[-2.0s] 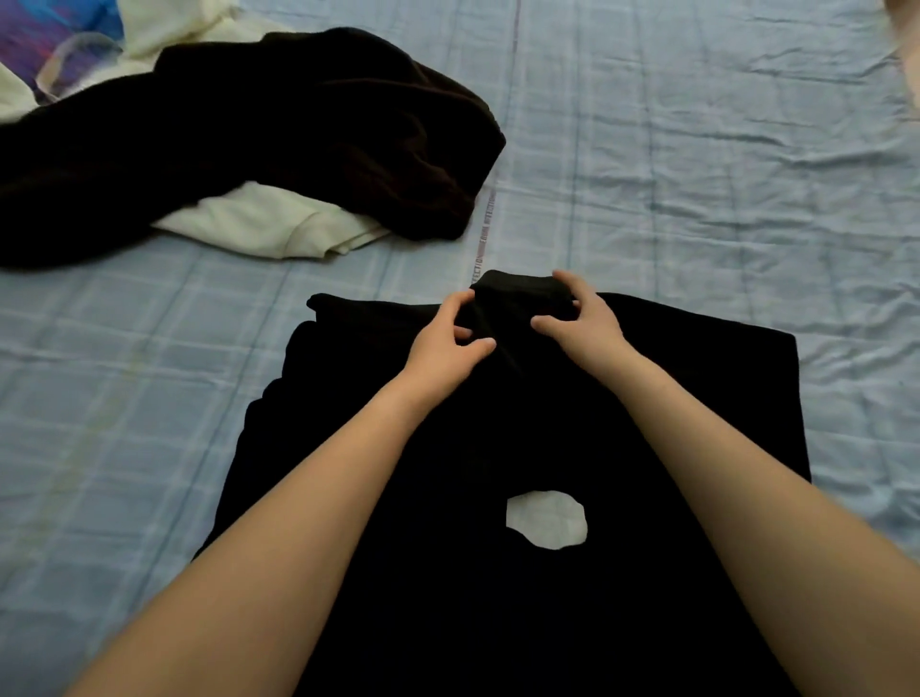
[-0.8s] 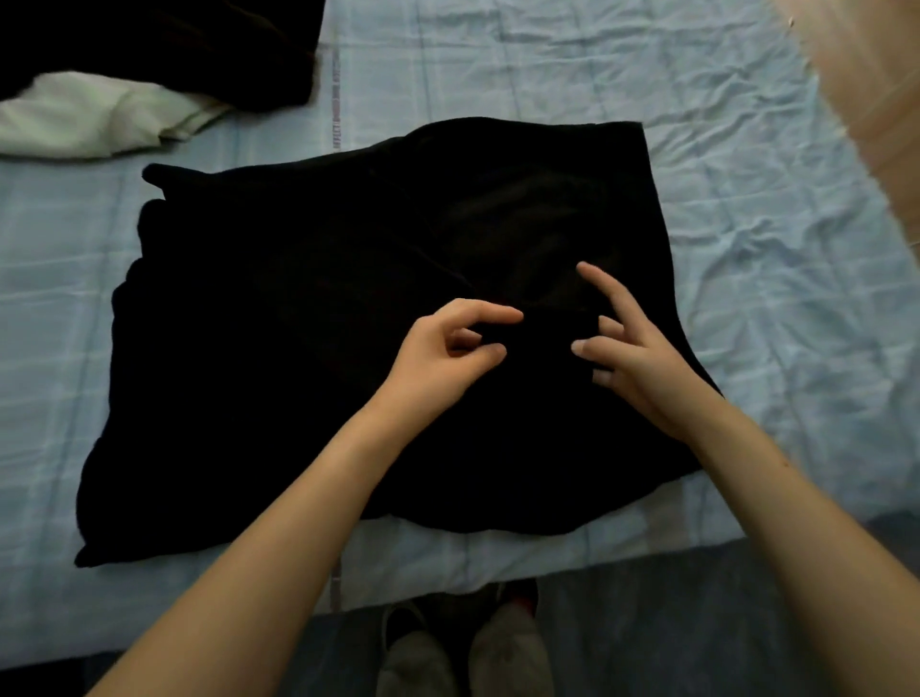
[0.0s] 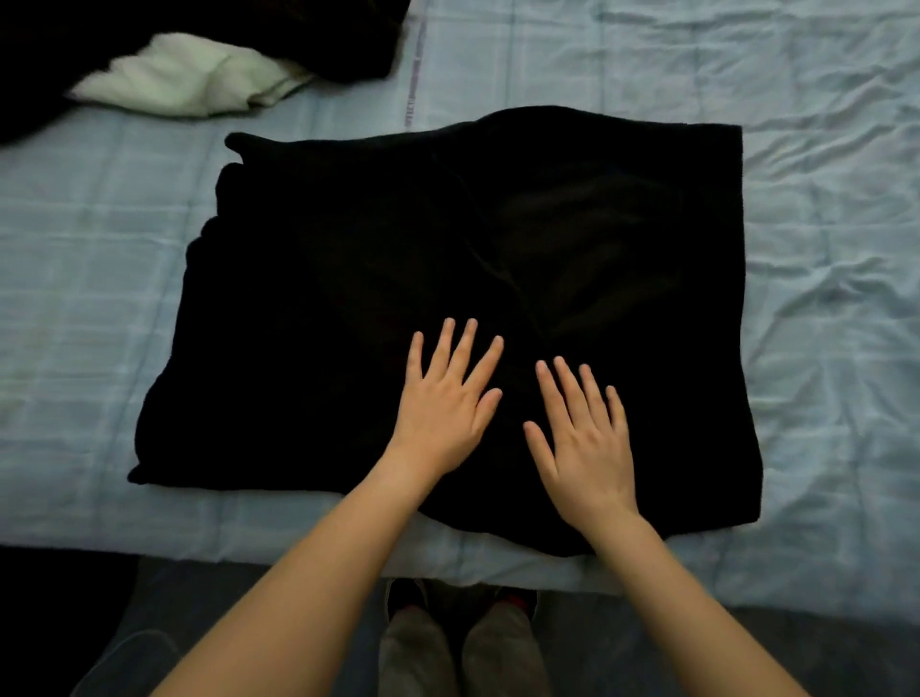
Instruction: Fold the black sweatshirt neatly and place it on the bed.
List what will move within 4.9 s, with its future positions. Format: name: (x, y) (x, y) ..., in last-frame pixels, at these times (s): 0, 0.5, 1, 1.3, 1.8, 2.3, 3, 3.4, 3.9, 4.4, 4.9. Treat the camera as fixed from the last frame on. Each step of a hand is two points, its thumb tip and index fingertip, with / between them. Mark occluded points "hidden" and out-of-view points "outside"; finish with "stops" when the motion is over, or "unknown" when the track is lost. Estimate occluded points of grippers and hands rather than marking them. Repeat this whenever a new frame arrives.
black sweatshirt: (467, 316) (467, 316) (446, 288) (458, 287) (490, 321) (490, 321) (490, 321) (463, 314) (438, 307) (446, 279) (588, 310)
left hand: (496, 389)/(492, 340) (318, 193)/(303, 155) (311, 103)/(310, 104) (356, 126)/(356, 93) (375, 153)/(372, 120) (339, 199)/(341, 157) (226, 290)/(214, 262) (227, 310)/(203, 260) (197, 327)/(197, 285) (220, 255)/(213, 194) (710, 319)/(685, 243)
right hand: (530, 421)/(547, 369) (443, 199)/(461, 149) (443, 110)/(456, 85) (436, 115)/(450, 85) (391, 143)/(407, 106) (392, 215)/(413, 179) (280, 262)/(283, 217) (261, 275)/(197, 245) (242, 238)/(169, 228) (317, 171)/(238, 156) (721, 241)/(689, 222)

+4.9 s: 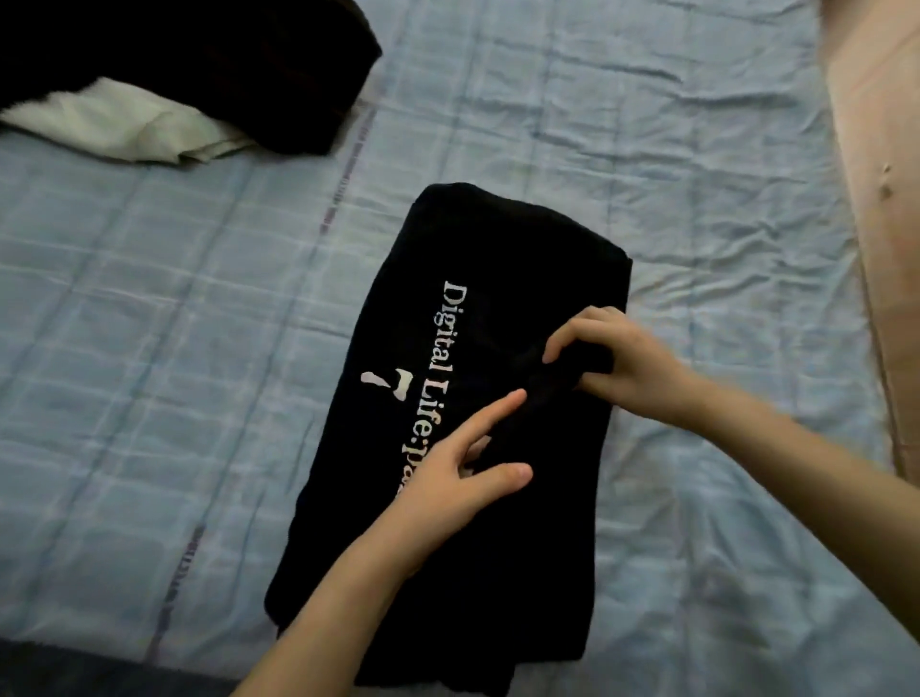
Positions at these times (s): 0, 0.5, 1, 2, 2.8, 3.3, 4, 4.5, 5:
black sweatshirt: (467, 417) (470, 429) (488, 430) (488, 430) (488, 430) (488, 430) (472, 470) (466, 499) (531, 360)
left hand: (531, 472)/(525, 391) (564, 504)/(567, 436) (465, 429)/(467, 378) (481, 260)/(485, 223) (425, 496)/(428, 436) (415, 493)/(421, 433) (322, 623)/(333, 535) (299, 647)/(308, 542) (411, 363)/(394, 284)
right hand: (578, 382)/(545, 363) (604, 430)/(581, 409) (530, 417)/(547, 371) (588, 274)/(616, 257) (464, 480)/(479, 425) (515, 530)/(535, 479) (526, 669)/(558, 592) (576, 681)/(611, 630) (669, 418)/(727, 376)

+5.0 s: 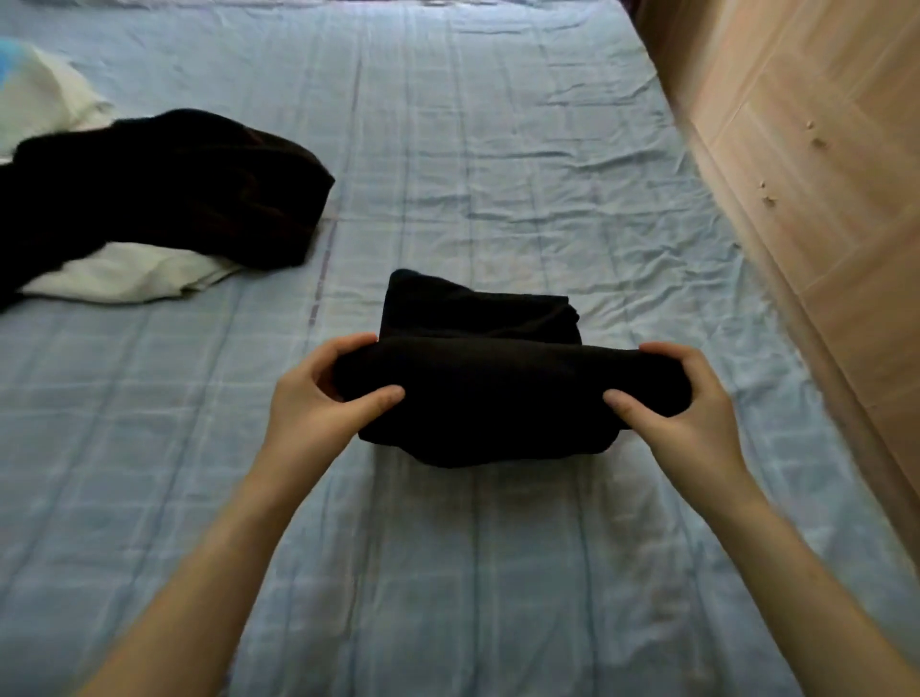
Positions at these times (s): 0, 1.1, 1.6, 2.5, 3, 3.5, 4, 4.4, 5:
black sweatshirt: (496, 377) (489, 325) (484, 329) (488, 347) (488, 347) (490, 347) (548, 348) hidden hidden
left hand: (404, 395)/(380, 339) (419, 297)/(410, 279) (425, 302)/(420, 271) (449, 322)/(429, 293) (412, 323)/(408, 292) (430, 342)/(411, 300) (425, 339)/(387, 243) (567, 148)/outside unknown
right hand: (607, 394)/(636, 352) (563, 313)/(593, 286) (539, 306)/(541, 289) (499, 329)/(501, 302) (555, 356)/(566, 317) (556, 347)/(565, 306) (693, 338)/(700, 247) unknown

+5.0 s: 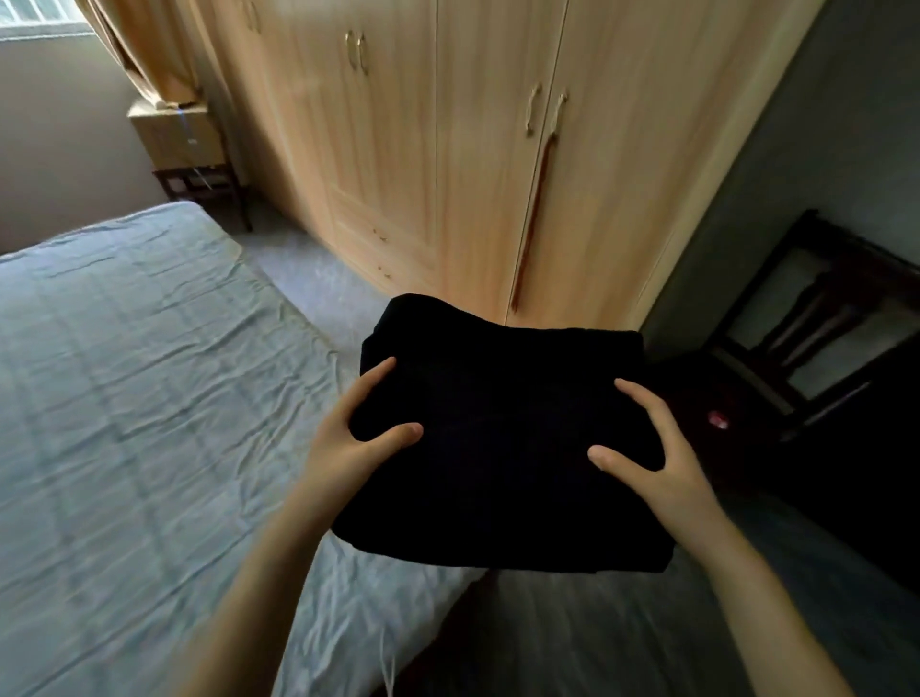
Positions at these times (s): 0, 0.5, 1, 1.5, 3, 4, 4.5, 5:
black sweatshirt: (503, 443) (545, 312) (461, 210) (375, 125) (84, 129) (59, 242) stops
left hand: (420, 428)/(396, 357) (489, 316)/(455, 270) (420, 221)/(389, 193) (347, 135)/(317, 112) (81, 136)/(45, 136) (71, 247)/(43, 257) (53, 237)/(31, 245) (65, 260)/(44, 270)
right hand: (591, 445)/(621, 376) (602, 292)/(602, 249) (501, 184)/(489, 158) (400, 103)/(385, 83) (86, 114)/(55, 105) (62, 228)/(29, 228) (48, 236)/(27, 244) (59, 247)/(37, 251)

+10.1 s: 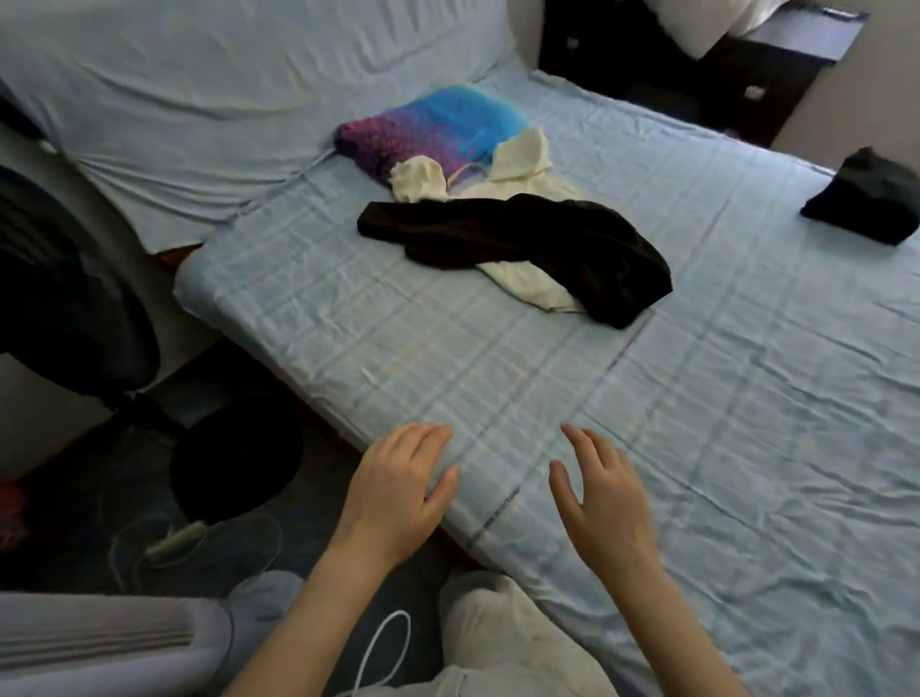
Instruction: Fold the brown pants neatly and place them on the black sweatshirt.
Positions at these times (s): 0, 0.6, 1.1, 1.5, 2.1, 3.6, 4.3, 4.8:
brown pants: (539, 241) (539, 241) (539, 241) (539, 241) (533, 244) (535, 384) (534, 375) (548, 322)
left hand: (454, 467)/(445, 438) (463, 214)/(465, 214) (499, 210)/(505, 194) (505, 261)/(507, 234) (501, 259)/(509, 247) (498, 350)/(505, 334) (466, 359)/(466, 358) (517, 251)/(519, 249)
right hand: (556, 463)/(567, 431) (536, 232)/(548, 220) (533, 222)/(545, 211) (522, 256)/(538, 232) (591, 281)/(619, 265) (571, 397)/(589, 379) (585, 463)/(596, 450) (670, 319)/(675, 324)

